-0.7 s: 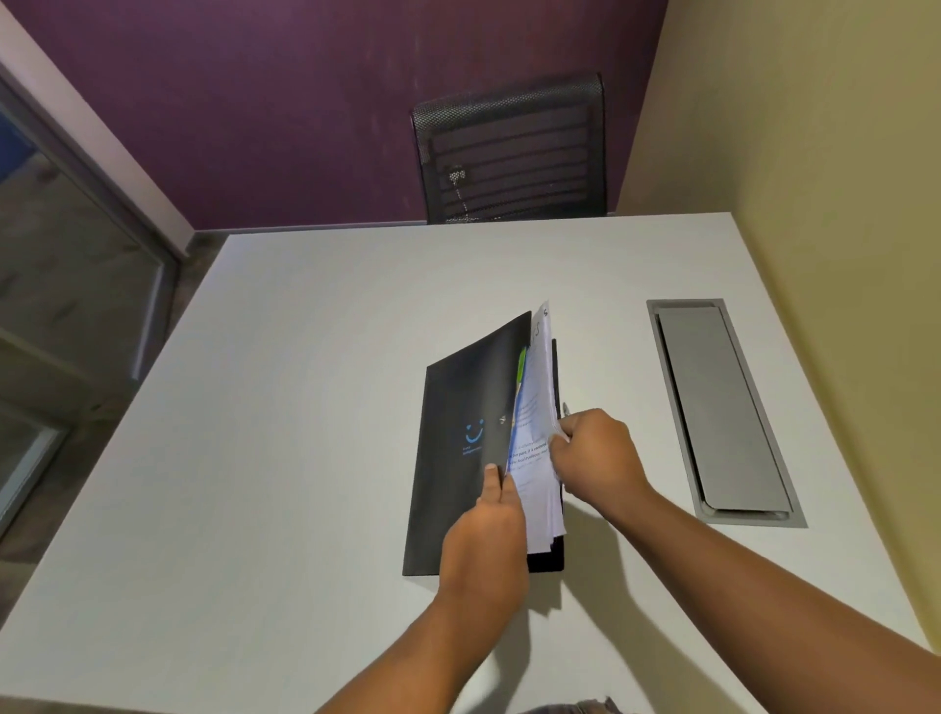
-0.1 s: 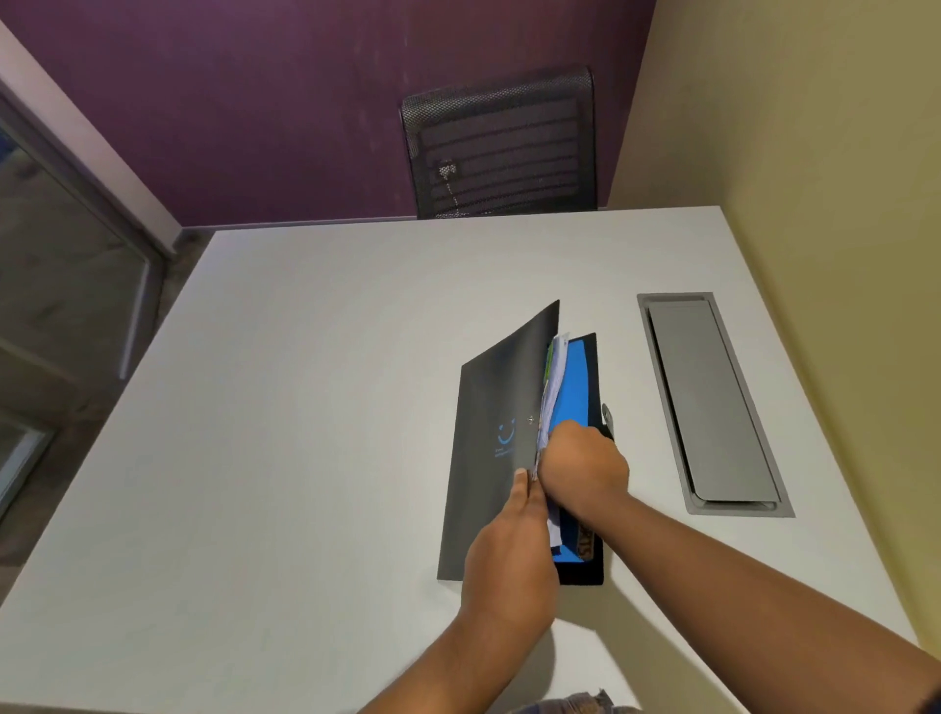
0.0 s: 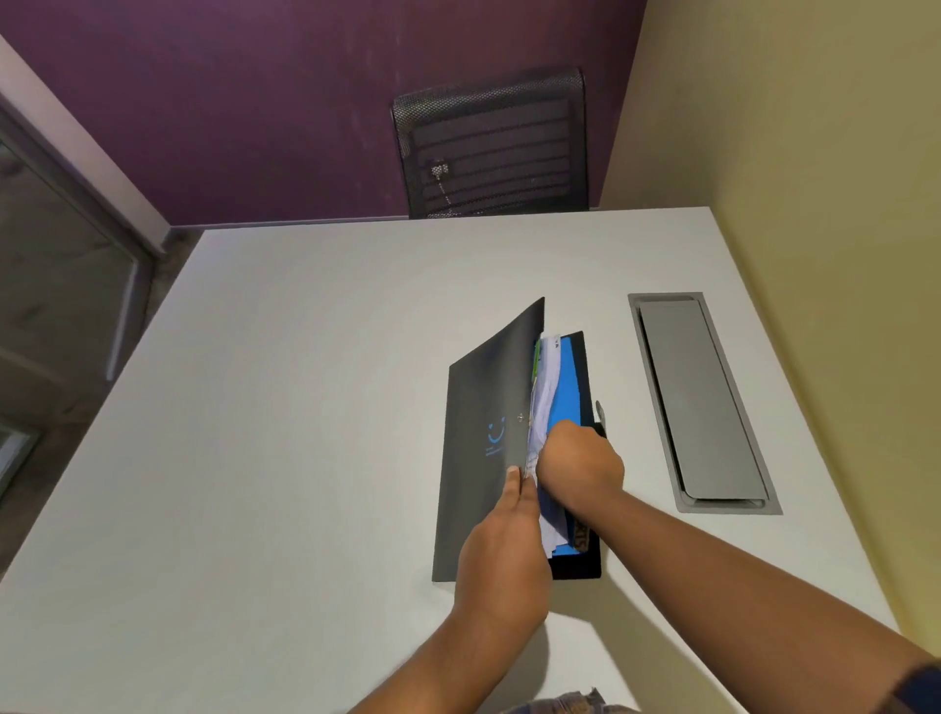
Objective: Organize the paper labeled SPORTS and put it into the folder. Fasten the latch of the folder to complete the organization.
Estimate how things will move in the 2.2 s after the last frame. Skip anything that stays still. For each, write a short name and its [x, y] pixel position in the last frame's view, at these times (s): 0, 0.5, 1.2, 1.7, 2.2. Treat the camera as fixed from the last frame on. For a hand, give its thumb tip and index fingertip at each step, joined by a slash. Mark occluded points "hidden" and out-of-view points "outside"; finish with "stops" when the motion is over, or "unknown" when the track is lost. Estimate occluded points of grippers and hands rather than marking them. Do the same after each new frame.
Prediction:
black folder with smiley logo: [494, 443] [519, 455] [526, 456] [528, 433] [528, 433]
stack of white papers: [541, 421] [579, 435] hidden hidden hidden
left hand: [522, 526]/[522, 451] [586, 530]/[578, 458] [539, 535]/[502, 461] [533, 512]/[506, 438] [533, 512]/[506, 438]
right hand: [558, 455]/[557, 451] [575, 434]/[583, 472] [640, 448]/[631, 464] [575, 414]/[612, 430] [575, 425]/[580, 424]

